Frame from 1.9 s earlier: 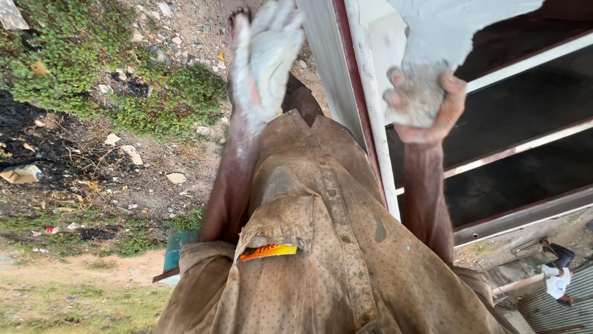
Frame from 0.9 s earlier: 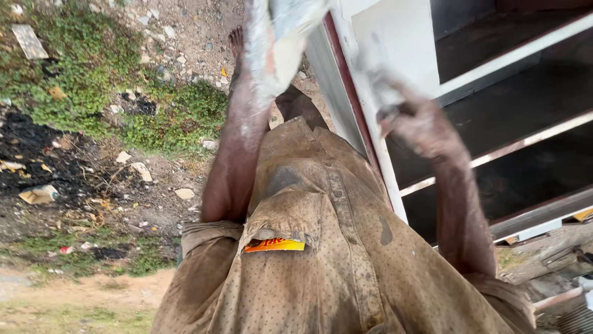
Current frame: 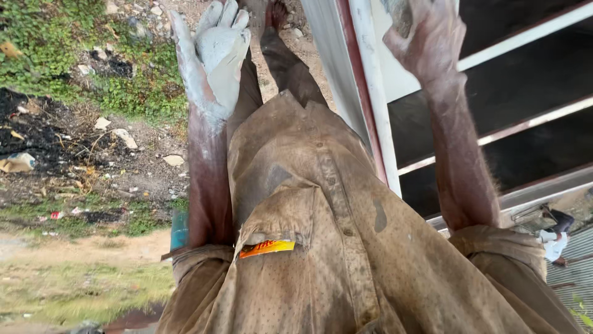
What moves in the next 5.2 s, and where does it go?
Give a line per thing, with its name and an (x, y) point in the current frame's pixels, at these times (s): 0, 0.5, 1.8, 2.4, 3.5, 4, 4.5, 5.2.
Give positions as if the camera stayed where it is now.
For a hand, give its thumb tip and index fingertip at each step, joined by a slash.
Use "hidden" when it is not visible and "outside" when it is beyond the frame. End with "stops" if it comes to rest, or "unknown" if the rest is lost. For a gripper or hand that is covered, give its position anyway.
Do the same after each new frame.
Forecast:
wide putty scraper: (398, 13) outside (404, 1) (451, 77) outside (469, 7) (447, 95) (337, 60)
lump of pale grey putty: (222, 58) (231, 64) (226, 70) (285, 69) (206, 89) (252, 65) (295, 106) (215, 111)
left hand: (171, 24)/(218, 1) (179, 30)/(228, 10) (174, 42)/(219, 23) (244, 33)/(307, 21) (146, 77)/(184, 32) (190, 42)/(253, 8) (235, 62)/(323, 53) (133, 100)/(196, 35)
right hand: (398, 35)/outside (409, 21)/outside (406, 18)/outside (471, 130)/(440, 100) (525, 0)/outside (492, 60)/outside (467, 134)/(437, 120) (339, 109)/(349, 59)

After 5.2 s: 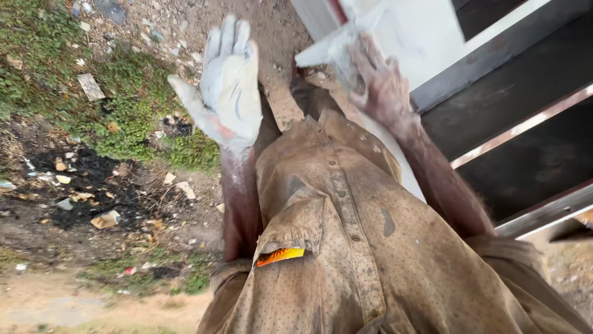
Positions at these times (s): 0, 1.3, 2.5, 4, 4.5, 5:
wide putty scraper: (343, 51) (362, 62) outside outside outside outside
lump of pale grey putty: (233, 91) (254, 51) hidden (282, 67) (278, 54) (265, 68)
left hand: (167, 80)/(213, 28) (194, 8)/outside outside (248, 29)/(286, 20) (239, 17)/(280, 2) (225, 35)/(265, 20)
right hand: (356, 99)/(353, 46) (369, 94)/(365, 54) outside outside outside outside

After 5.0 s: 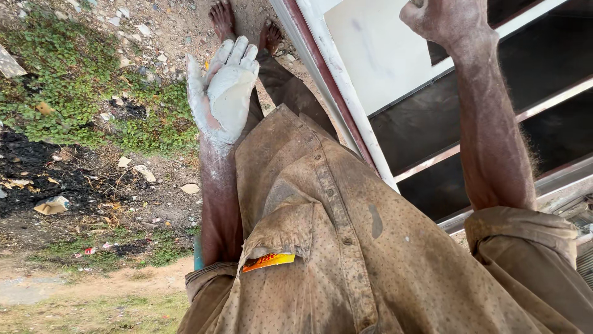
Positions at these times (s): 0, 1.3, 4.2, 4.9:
wide putty scraper: (417, 3) (416, 2) (444, 4) outside
lump of pale grey putty: (230, 95) (226, 96) (239, 82) (223, 77)
left hand: (184, 62)/(229, 41) (179, 66)/(224, 44) (191, 41)/(243, 21) (172, 37)/(226, 16)
right hand: (433, 7)/(432, 14) (425, 15)/(427, 1) (456, 32)/outside (453, 13)/outside

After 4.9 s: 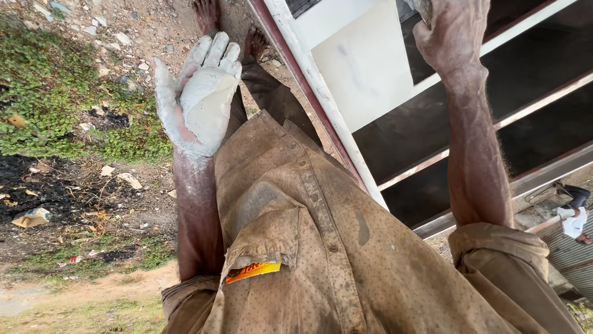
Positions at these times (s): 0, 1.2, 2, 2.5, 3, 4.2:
wide putty scraper: (420, 8) (405, 20) (455, 14) (456, 4) hidden outside
lump of pale grey putty: (208, 102) (204, 103) (234, 93) (241, 88) (240, 87) (252, 76)
left hand: (152, 67)/(208, 40) (145, 66)/(203, 36) (187, 46)/(245, 27) (193, 40)/(254, 23) (196, 37)/(253, 22) (206, 23)/(268, 8)
right hand: (432, 30)/outside (419, 41)/(418, 10) (460, 40)/(471, 8) (463, 41)/(472, 9) unknown

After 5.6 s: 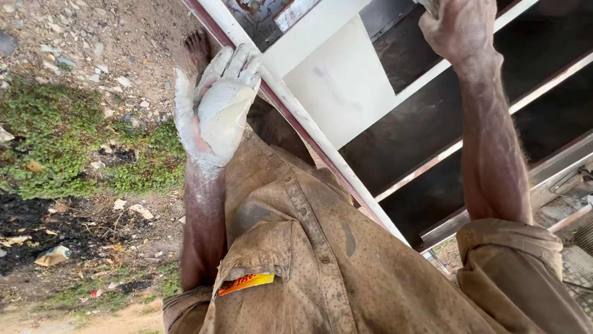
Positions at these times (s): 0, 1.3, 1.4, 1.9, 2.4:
wide putty scraper: (429, 6) (395, 97) (323, 102) (310, 72) hidden
lump of pale grey putty: (224, 111) (310, 85) (308, 52) (196, 89) (204, 109)
left hand: (173, 75)/(227, 50) (257, 46)/(325, 29) (254, 48)/(318, 26) (93, 84)/(157, 17) (131, 95)/(182, 45)
right hand: (445, 21)/(445, 12) (369, 142)/(368, 106) (343, 147)/(347, 108) (350, 107)/(324, 74) outside

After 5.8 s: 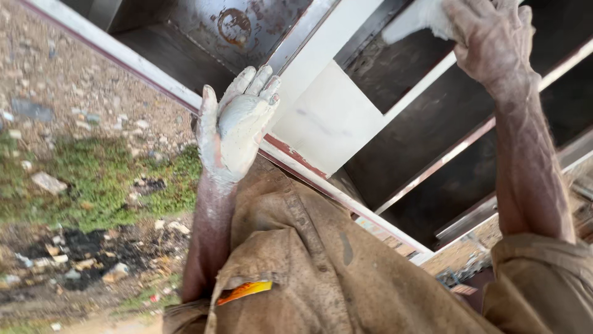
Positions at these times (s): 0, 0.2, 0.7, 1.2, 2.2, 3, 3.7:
wide putty scraper: (435, 17) (433, 4) (430, 2) (437, 7) (458, 5) (434, 21) outside
lump of pale grey putty: (243, 125) (243, 123) (230, 121) (237, 119) (240, 114) (229, 122) (256, 115)
left hand: (204, 89)/(253, 68) (207, 85)/(255, 68) (190, 90)/(239, 69) (196, 86)/(246, 64) (201, 81)/(249, 62) (184, 90)/(236, 65) (220, 74)/(267, 58)
right hand: (465, 34)/(462, 6) (453, 21)/outside (448, 20)/(450, 10) (453, 27)/outside (470, 40)/(469, 7) (455, 31)/(453, 24) outside

